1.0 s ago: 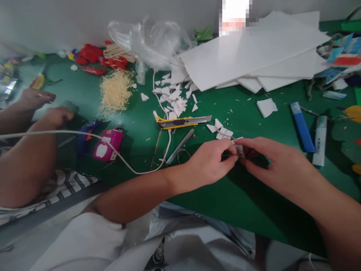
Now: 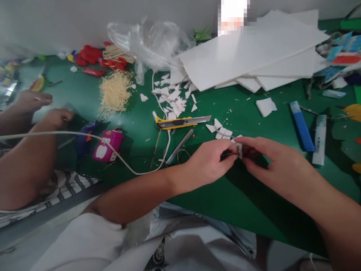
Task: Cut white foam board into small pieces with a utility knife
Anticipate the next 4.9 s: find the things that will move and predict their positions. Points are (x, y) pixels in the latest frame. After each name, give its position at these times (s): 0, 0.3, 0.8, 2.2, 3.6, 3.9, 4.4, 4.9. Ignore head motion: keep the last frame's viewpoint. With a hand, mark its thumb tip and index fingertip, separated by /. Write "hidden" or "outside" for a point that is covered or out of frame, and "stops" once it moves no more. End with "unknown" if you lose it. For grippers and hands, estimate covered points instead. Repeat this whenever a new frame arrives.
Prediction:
left hand: (232, 156)/(237, 160) (233, 156)/(235, 160) (230, 156)/(236, 160) (238, 153)/(235, 152) (239, 155)/(236, 152) (238, 154)/(235, 154) (238, 155)/(234, 153) (240, 151)/(234, 153)
right hand: (247, 155)/(231, 146) (247, 155)/(231, 145) (249, 154)/(228, 142) (246, 152)/(240, 153) (245, 154)/(236, 140) (244, 154)/(233, 142) (248, 153)/(238, 141) (247, 153)/(242, 136)

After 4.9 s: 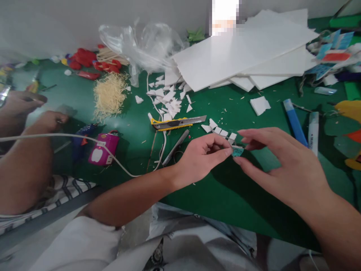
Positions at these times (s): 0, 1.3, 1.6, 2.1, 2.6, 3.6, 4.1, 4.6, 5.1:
left hand: (235, 150)/(228, 152) (237, 153)/(231, 157) (247, 159)/(233, 157) (243, 158)/(236, 159) (249, 154)/(235, 157) (241, 159)/(235, 152) (244, 162)/(239, 162) (248, 152)/(231, 152) (245, 160)/(237, 153)
right hand: (241, 152)/(235, 135) (248, 149)/(242, 137) (243, 152)/(230, 148) (251, 158)/(232, 158) (245, 155)/(243, 133) (246, 151)/(231, 151) (246, 154)/(231, 138) (243, 150)/(232, 142) (246, 153)/(229, 153)

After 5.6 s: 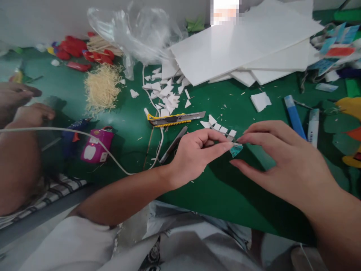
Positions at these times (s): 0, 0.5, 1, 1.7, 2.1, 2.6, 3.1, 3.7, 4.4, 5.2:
right hand: (236, 154)/(237, 143) (238, 153)/(228, 144) (238, 147)/(230, 135) (241, 139)/(232, 138) (241, 137)/(232, 139) (240, 140)/(231, 139) (240, 138)/(230, 139) (237, 140)/(230, 141) (237, 148)/(246, 136) (240, 148)/(245, 148)

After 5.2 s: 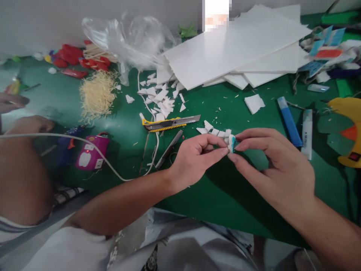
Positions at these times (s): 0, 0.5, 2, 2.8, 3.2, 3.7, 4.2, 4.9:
yellow utility knife: (171, 123) (171, 123) (171, 123) (172, 124) (207, 134) (200, 138) (200, 143) (207, 152)
segmented white and teal foam fish: (226, 137) (226, 137) (236, 139) (240, 135) (235, 135) (228, 136) (230, 136) (236, 136)
left hand: (229, 150)/(226, 151) (232, 151)/(226, 150) (233, 148)/(221, 151) (184, 122)/(186, 118) (207, 137)/(220, 120) (209, 138)/(219, 126) (211, 142)/(221, 131) (216, 149)/(227, 136)
right hand: (234, 151)/(238, 152) (236, 151)/(238, 155) (245, 148)/(246, 130) (263, 124)/(269, 122) (254, 125)/(258, 124) (228, 134)/(226, 125) (233, 135)/(228, 129) (237, 134)/(240, 128)

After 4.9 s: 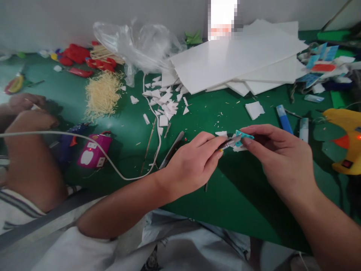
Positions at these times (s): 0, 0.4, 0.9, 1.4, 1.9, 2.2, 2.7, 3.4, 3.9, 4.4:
yellow utility knife: (211, 154) (212, 154) (214, 156) (216, 159) (216, 169) (215, 170) (214, 172) stops
left hand: (219, 152)/(230, 140) (219, 151)/(228, 139) (219, 152)/(231, 143) (223, 154)/(234, 146) (229, 154)/(232, 144) (229, 154)/(231, 144) (229, 154)/(231, 146) (232, 156)/(231, 147) (232, 156)/(235, 150) (231, 159)/(234, 150)
right hand: (239, 138)/(242, 132) (240, 139)/(241, 133) (242, 139)/(241, 133) (244, 139)/(244, 134) (239, 142)/(239, 130) (246, 141)/(239, 133) (252, 140)/(238, 133) (245, 141)/(235, 135) (244, 143)/(234, 138) (244, 141)/(236, 139)

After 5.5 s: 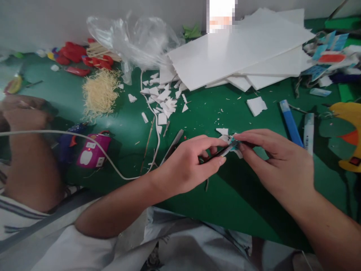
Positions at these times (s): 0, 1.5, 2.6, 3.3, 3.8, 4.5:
yellow utility knife: (208, 159) (182, 141) stops
thin gray string: (207, 184) (207, 184) (207, 184) (207, 188) (224, 167) (227, 158)
left hand: (226, 159)/(228, 146) (222, 152)/(222, 153) (222, 149)/(221, 151) (204, 182)/(203, 187) (220, 167)/(219, 170) (230, 159)/(220, 153)
right hand: (242, 143)/(231, 140) (237, 147)/(232, 142) (246, 139)/(240, 132) (245, 140)/(240, 131) (240, 144)/(233, 138) (233, 156)/(223, 151)

